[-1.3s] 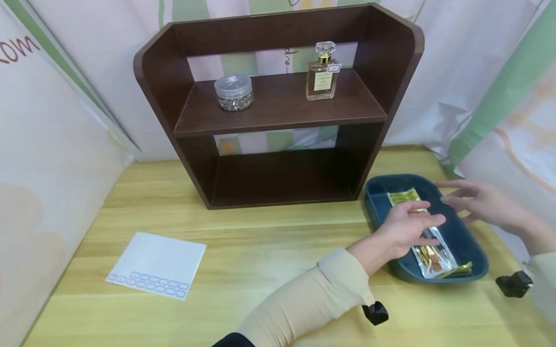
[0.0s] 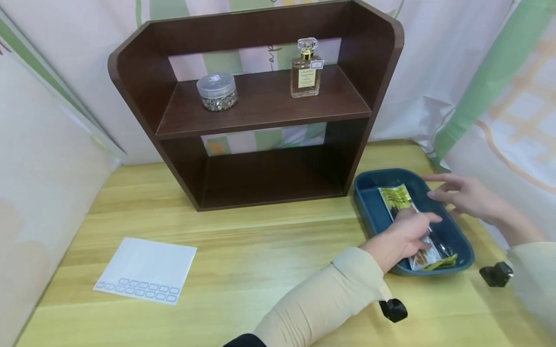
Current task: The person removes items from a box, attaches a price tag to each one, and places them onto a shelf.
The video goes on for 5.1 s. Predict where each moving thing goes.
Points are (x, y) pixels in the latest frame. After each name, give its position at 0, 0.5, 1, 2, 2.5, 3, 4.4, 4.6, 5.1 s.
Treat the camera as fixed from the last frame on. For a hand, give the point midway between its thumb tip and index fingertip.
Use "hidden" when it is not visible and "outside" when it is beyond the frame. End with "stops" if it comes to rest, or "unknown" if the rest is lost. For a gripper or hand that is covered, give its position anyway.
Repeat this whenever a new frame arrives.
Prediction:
black and clear gel pen: hidden (433, 222) (433, 222) (439, 225) (440, 225) (438, 228) (394, 207) (383, 213) (347, 227)
left hand: (439, 214) (445, 219) (448, 223) (446, 225) (448, 224) (445, 219) (406, 202) (393, 204) (358, 218)

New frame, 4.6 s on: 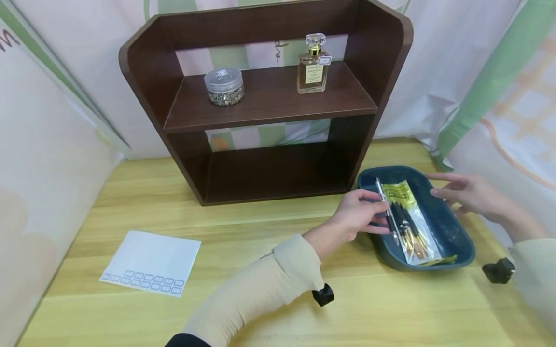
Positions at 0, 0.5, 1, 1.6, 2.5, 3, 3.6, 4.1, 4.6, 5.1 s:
black and clear gel pen: (387, 210) (351, 223) (314, 232) (287, 239) (282, 241) (282, 242) (280, 226) stops
left hand: (397, 201) (362, 215) (326, 223) (299, 230) (294, 234) (293, 234) (276, 233) (176, 236) (113, 258) (118, 267)
right hand: (440, 184) (441, 184) (440, 184) (440, 183) (439, 183) (439, 183) (393, 170) (297, 197) (235, 223) (207, 230)

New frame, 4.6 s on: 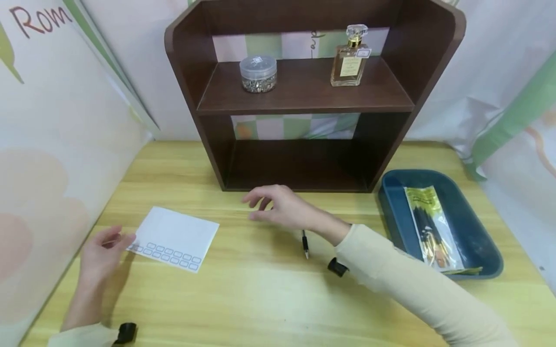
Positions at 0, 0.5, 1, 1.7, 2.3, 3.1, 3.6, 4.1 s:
white sheet of price labels: (175, 238) (175, 238) (173, 240) (170, 242) (189, 232) (199, 226) (205, 232) (206, 234)
left hand: (139, 232) (144, 241) (145, 243) (150, 244) (178, 214) (185, 212) (189, 214) (192, 215)
right hand: (257, 210) (229, 215) (216, 217) (214, 218) (211, 195) (217, 185) (199, 207) (201, 205)

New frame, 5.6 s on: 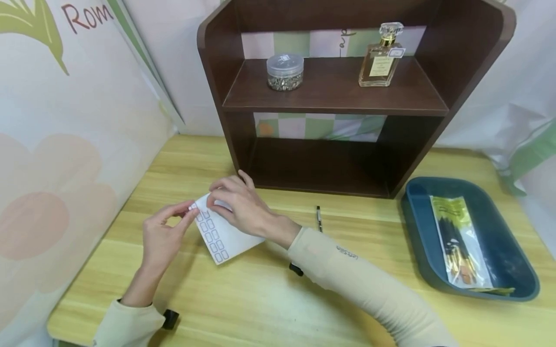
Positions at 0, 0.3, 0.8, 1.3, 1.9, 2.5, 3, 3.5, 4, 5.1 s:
white sheet of price labels: (227, 228) (207, 213) (177, 220) (186, 223) stops
small blue-bordered price tag sticker: (211, 205) (219, 209) (251, 205) (280, 203) (304, 207) (319, 213) (322, 214) (323, 218) stops
left hand: (205, 207) (188, 204) (156, 214) (167, 232) (177, 235) (256, 218) (323, 227) (331, 229) stops
right hand: (223, 208) (234, 207) (265, 202) (295, 202) (318, 205) (333, 211) (338, 213) (337, 217) (333, 217) (329, 208)

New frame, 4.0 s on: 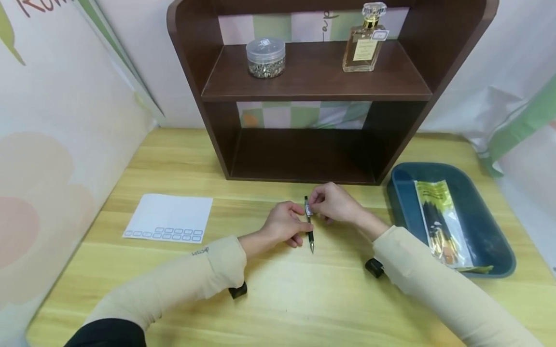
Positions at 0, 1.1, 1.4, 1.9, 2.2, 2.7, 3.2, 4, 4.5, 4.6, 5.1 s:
black and clear gel pen: (309, 225) (308, 226) (312, 222) (305, 219) (299, 216) (279, 195) (270, 166) (270, 154) (265, 154) stops
small blue-bordered price tag sticker: (308, 209) (308, 210) (311, 205) (306, 203) (300, 199) (277, 178) (270, 149) (270, 141) (265, 145) stops
left hand: (320, 221) (320, 221) (321, 222) (316, 222) (311, 219) (290, 197) (283, 165) (282, 154) (276, 156) stops
right hand: (321, 208) (316, 199) (320, 192) (317, 187) (322, 180) (423, 82) outside stops

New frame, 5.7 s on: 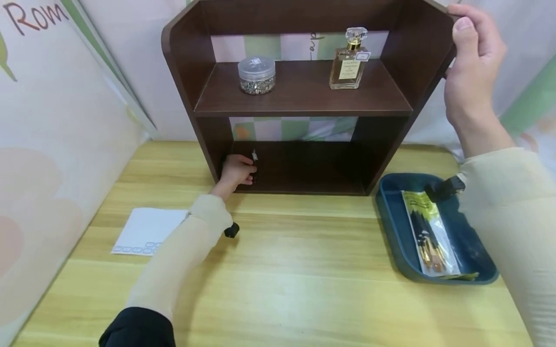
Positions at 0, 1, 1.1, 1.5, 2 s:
left hand: (265, 166) (321, 192) (333, 198) (379, 213) (424, 215)
right hand: (465, 16) (468, 130) (469, 150) (481, 192) (473, 205)

